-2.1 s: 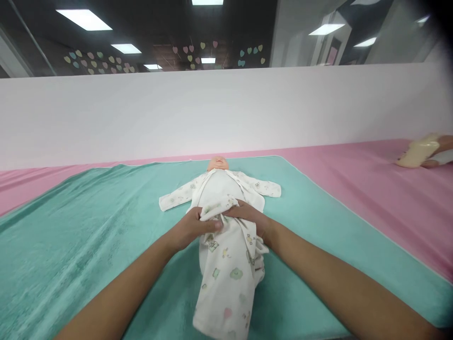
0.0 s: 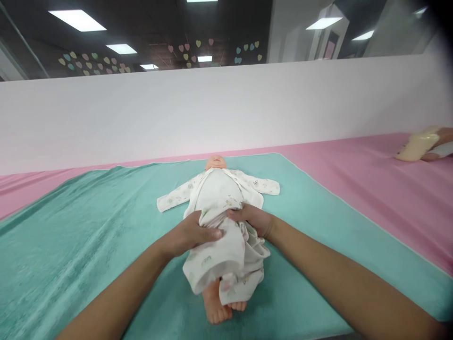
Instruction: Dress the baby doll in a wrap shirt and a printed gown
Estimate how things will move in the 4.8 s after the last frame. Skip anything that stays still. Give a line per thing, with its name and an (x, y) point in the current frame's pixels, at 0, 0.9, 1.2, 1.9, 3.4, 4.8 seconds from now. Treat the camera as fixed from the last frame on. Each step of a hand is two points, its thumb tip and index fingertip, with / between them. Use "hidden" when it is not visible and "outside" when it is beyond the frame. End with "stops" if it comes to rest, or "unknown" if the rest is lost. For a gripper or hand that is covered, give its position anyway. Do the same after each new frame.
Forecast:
white printed baby pants: (226, 253) (232, 249) (231, 246) (230, 246) (246, 262) (247, 289)
baby doll: (217, 194) (217, 194) (217, 194) (217, 194) (217, 194) (224, 202)
left hand: (222, 232)/(232, 216) (221, 237)/(229, 212) (217, 228)/(226, 206) (210, 219)/(217, 223) (229, 234)/(225, 212) (222, 316)/(216, 294)
right hand: (227, 216)/(212, 216) (225, 225)/(212, 217) (224, 236)/(210, 224) (225, 236)/(211, 230) (229, 245)/(238, 243) (247, 309)/(225, 285)

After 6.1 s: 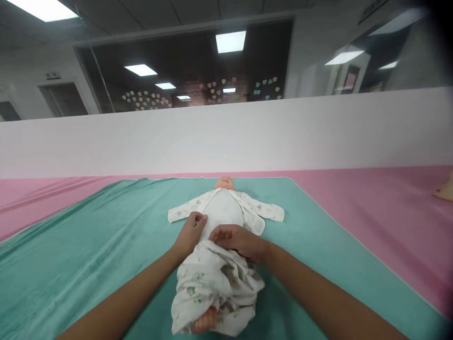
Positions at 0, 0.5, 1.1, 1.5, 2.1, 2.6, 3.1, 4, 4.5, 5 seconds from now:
white printed baby pants: (216, 283) (230, 289) (228, 275) (232, 276) (231, 275) (235, 268) (233, 271) (233, 273) (232, 278) (230, 261)
left hand: (206, 217)/(205, 221) (206, 224)/(205, 232) (215, 243)/(218, 244) (216, 252)/(215, 257) (202, 235)/(197, 239) (205, 234)/(212, 218) (204, 240)/(210, 221) (201, 223)/(204, 228) (218, 229)/(216, 229) (216, 205)/(218, 201)
right hand: (218, 245)/(211, 244) (247, 279)/(239, 270) (225, 223)/(218, 210) (228, 228)/(221, 213) (229, 228)/(233, 207) (246, 218)/(234, 210) (245, 226)/(243, 219) (247, 222)/(242, 209) (245, 224)/(233, 208) (247, 225)/(238, 205)

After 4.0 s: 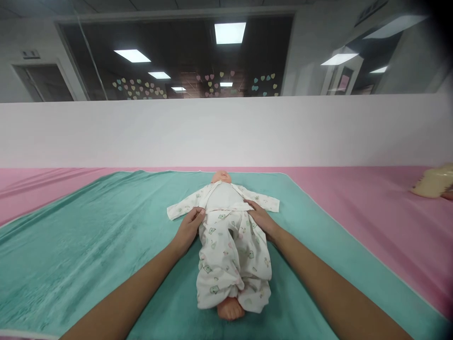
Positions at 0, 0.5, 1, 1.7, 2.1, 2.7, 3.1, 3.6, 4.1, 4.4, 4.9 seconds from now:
white printed baby pants: (234, 257) (234, 261) (231, 247) (232, 244) (235, 236) (231, 235) (231, 242) (230, 243) (232, 242) (231, 239) (231, 237)
left hand: (204, 212)/(206, 217) (221, 217)/(219, 217) (217, 195)/(219, 192) (212, 195)/(214, 191) (211, 188)/(213, 188) (206, 205)/(206, 209) (210, 206)/(206, 201) (206, 209)/(205, 203) (207, 201)/(208, 198) (207, 199)/(210, 195) (215, 190)/(214, 193)
right hand: (247, 211)/(242, 200) (245, 214)/(234, 198) (246, 215)/(238, 196) (240, 205)/(223, 191) (237, 192)/(233, 189) (237, 205)/(233, 205) (240, 211)/(232, 201) (239, 210)/(232, 205) (244, 200)/(240, 196) (239, 193)/(235, 195) (241, 189)/(236, 193)

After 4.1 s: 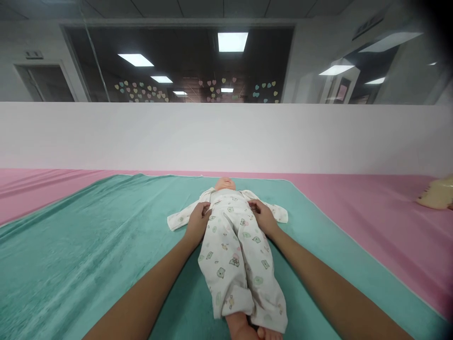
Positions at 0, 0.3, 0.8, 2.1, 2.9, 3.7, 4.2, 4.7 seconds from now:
white printed baby pants: (239, 255) (238, 252) (239, 249) (239, 248) (240, 250) (237, 247) (233, 243) (230, 244)
left hand: (211, 210)/(212, 206) (212, 207)/(214, 203) (220, 197)/(218, 200) (216, 222)/(218, 222) (219, 216)/(215, 214) (216, 214)/(213, 213) (213, 212)/(210, 213) (209, 212)/(210, 210)
right hand: (250, 209)/(246, 204) (245, 201)/(241, 204) (247, 197)/(241, 200) (249, 212)/(250, 214) (251, 217)/(250, 216) (249, 200)/(243, 200) (216, 198)/(223, 197) (224, 187)/(229, 192)

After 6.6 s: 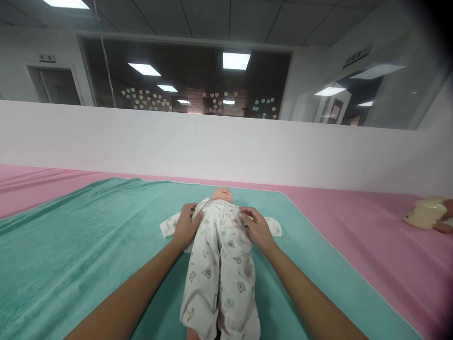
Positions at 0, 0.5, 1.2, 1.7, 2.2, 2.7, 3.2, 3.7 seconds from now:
left hand: (201, 212)/(200, 206) (210, 217)/(218, 217) (211, 219)/(214, 209) (208, 217)/(213, 213) (204, 215)/(208, 208) (204, 215)/(205, 207) (198, 210)/(205, 208) (202, 213)/(204, 214)
right hand: (243, 215)/(239, 210) (229, 204)/(226, 204) (221, 198)/(226, 201) (216, 199)/(219, 203) (231, 204)/(234, 210) (233, 210)/(234, 210) (238, 213)/(242, 217) (239, 219)/(237, 218)

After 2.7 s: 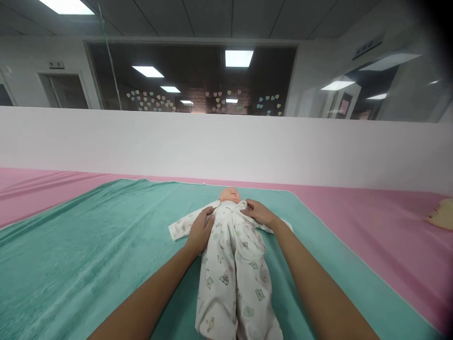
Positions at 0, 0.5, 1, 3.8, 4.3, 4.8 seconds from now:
white printed baby pants: (234, 263) (234, 263) (234, 263) (252, 250) (254, 250) (252, 259)
baby doll: (231, 228) (231, 228) (231, 228) (242, 224) stops
left hand: (213, 216)/(214, 208) (207, 211)/(213, 208) (211, 214)/(213, 215) (235, 249)/(240, 240) (238, 256)/(242, 248) unknown
right hand: (243, 210)/(244, 210) (249, 214)/(252, 218) (250, 220)/(247, 219) (261, 243)/(256, 240) unknown

